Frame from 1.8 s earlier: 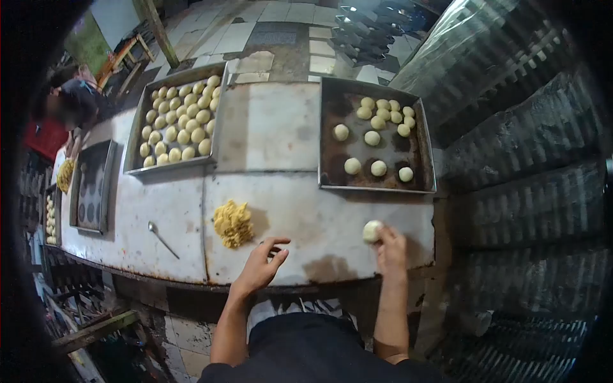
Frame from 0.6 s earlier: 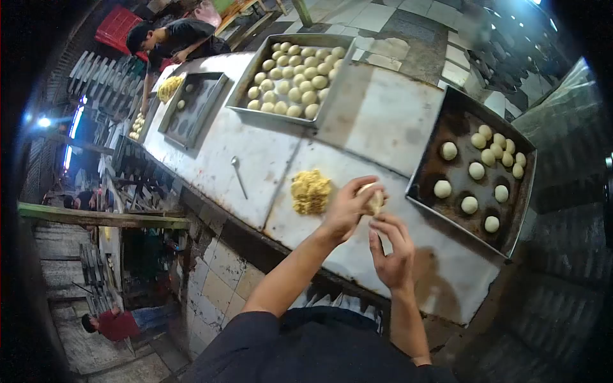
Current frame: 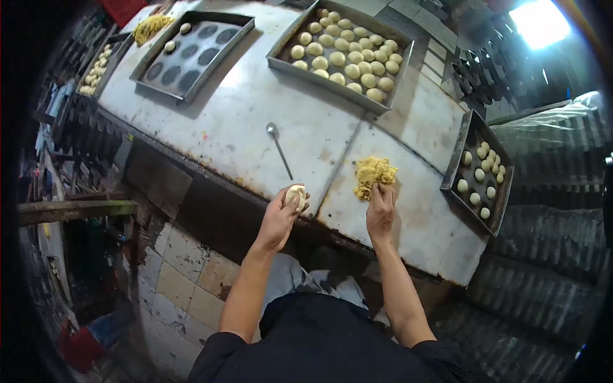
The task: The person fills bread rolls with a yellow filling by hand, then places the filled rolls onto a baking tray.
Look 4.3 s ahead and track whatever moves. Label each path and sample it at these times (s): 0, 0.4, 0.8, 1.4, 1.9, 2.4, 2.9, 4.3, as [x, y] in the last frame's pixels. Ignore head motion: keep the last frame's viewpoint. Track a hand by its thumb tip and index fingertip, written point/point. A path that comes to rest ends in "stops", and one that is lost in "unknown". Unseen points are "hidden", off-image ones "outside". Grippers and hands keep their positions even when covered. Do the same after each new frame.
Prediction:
pale dough ball: [297, 197] [344, 229] [376, 271] [471, 318] [463, 296] [411, 248] [441, 251] [473, 135]
left hand: [299, 196]/[305, 189] [341, 227]/[346, 227] [375, 274]/[384, 274] [486, 337]/[485, 329] [475, 314]/[467, 311] [402, 243]/[406, 229] [408, 176]/[408, 170] [475, 196]/[473, 189]
right hand: [372, 194]/[375, 184] [364, 227]/[364, 219] [386, 293]/[392, 279] [476, 348]/[483, 342] [471, 316]/[473, 308] [423, 240]/[429, 238] [439, 241]/[442, 242] [485, 168]/[495, 153]

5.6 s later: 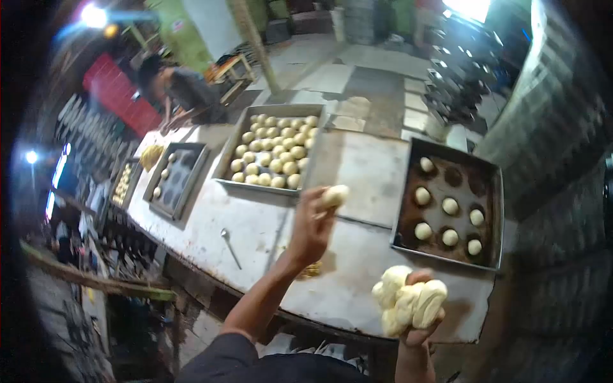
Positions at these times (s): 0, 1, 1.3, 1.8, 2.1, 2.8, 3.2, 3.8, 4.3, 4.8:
clump of dough balls: [408, 300] [344, 219] stops
pale dough ball: hidden [255, 298] [293, 301] [320, 279] [270, 309] [218, 358] [296, 349] [412, 307] [399, 314] [413, 322]
pale dough ball: [334, 196] [269, 231] stops
left hand: [339, 206]/[334, 191] [245, 296]/[252, 289] [292, 301]/[296, 295] [307, 282]/[325, 282] [256, 311]/[266, 302] [191, 368]/[193, 360] [291, 382]/[299, 379] [380, 345]/[384, 337] [288, 298]/[291, 293] [272, 233]/[271, 229]
right hand: [437, 301]/[412, 279] [288, 282]/[288, 273] [300, 283]/[301, 277] [325, 298]/[325, 289] [269, 331]/[265, 310] [203, 367]/[203, 362] [307, 374]/[309, 364] [405, 313]/[411, 308] [398, 309]/[404, 306] [408, 320]/[414, 318]

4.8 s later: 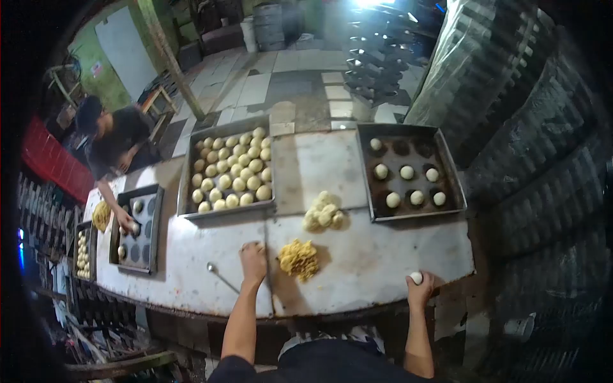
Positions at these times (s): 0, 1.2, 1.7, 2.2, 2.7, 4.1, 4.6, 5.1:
pale dough ball: [417, 278] [403, 146] stops
pale dough ball: [257, 247] [289, 324] [230, 355] [327, 283] [334, 263] hidden [395, 260] [386, 278]
left hand: [261, 249]/[257, 246] [281, 326]/[288, 323] [223, 358]/[228, 352] [312, 277]/[328, 276] [336, 262]/[336, 256] [364, 345]/[364, 331] [411, 277]/[412, 265] [340, 296]/[344, 287]
right hand: [414, 276]/[418, 273] [301, 305]/[300, 299] [308, 283]/[308, 279] [344, 293]/[342, 280] [348, 264]/[343, 254] [360, 331]/[356, 327] [392, 265]/[395, 260] [389, 270]/[391, 267]

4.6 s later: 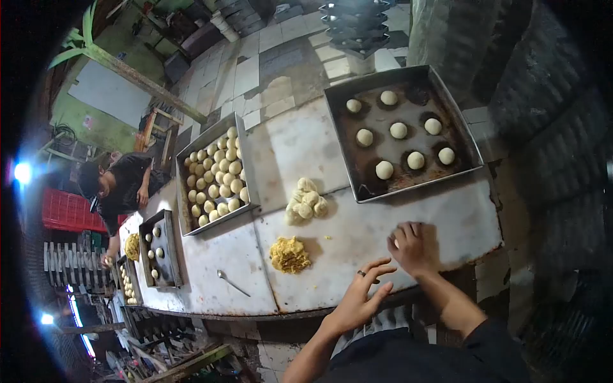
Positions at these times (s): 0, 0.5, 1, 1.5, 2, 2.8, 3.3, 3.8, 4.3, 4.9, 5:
pale dough ball: [397, 242] [392, 261] [404, 266] [432, 77] [415, 96] stops
left hand: [389, 284]/[394, 267] [307, 307]/[314, 294] [306, 325]/[320, 313] [333, 258]/[332, 246] [320, 291]/[315, 281] outside outside outside outside outside outside
right hand: [392, 250]/[394, 245] [388, 257]/[390, 254] [395, 270]/[401, 264] [426, 85]/[433, 75] [351, 247]/[355, 244] outside outside outside outside outside outside

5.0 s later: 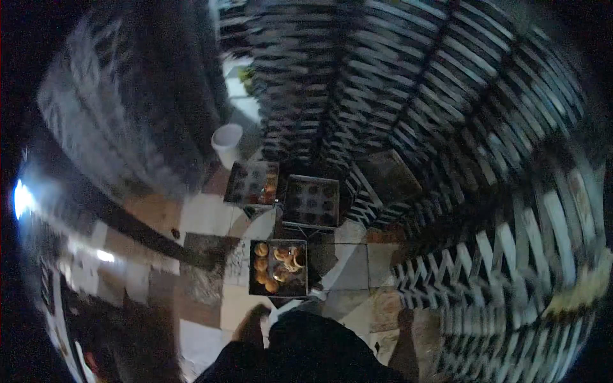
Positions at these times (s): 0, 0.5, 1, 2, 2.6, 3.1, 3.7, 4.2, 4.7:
empty metal baking tray: [311, 201] [311, 201] [312, 199] [327, 240] [253, 309] [146, 343] [75, 310] [44, 285] [43, 285]
left hand: [272, 309]/[272, 308] [308, 267]/[304, 266] [337, 292]/[334, 288] outside outside outside outside [99, 373]/[103, 375] unknown
right hand: [398, 314]/[398, 318] [378, 255]/[381, 258] [338, 229]/[340, 233] [353, 255]/[351, 262] [256, 318]/[258, 325] [159, 339]/[162, 347] [84, 309]/[88, 312] [48, 288]/[50, 291] [46, 287]/[49, 284]

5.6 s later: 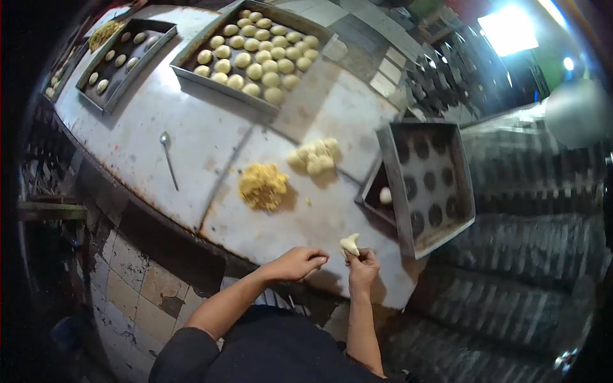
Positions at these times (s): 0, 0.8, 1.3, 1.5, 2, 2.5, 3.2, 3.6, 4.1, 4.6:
pale dough ball: [350, 245] [328, 321] [203, 269] [210, 241] [245, 299] outside outside [349, 305] [374, 277] [362, 324]
left hand: [326, 260]/[328, 259] [335, 318]/[335, 313] [199, 264]/[208, 260] [208, 235]/[219, 238] [241, 293]/[254, 295] outside outside [345, 302]/[352, 293] [380, 273]/[384, 260] [363, 312]/[359, 310]
right hand: [348, 251]/[351, 251] [342, 324]/[335, 310] [274, 208]/[278, 192] [266, 213]/[270, 202] [253, 310]/[251, 302] outside outside [353, 315]/[356, 310] [377, 283]/[385, 274] [371, 323]/[370, 315]

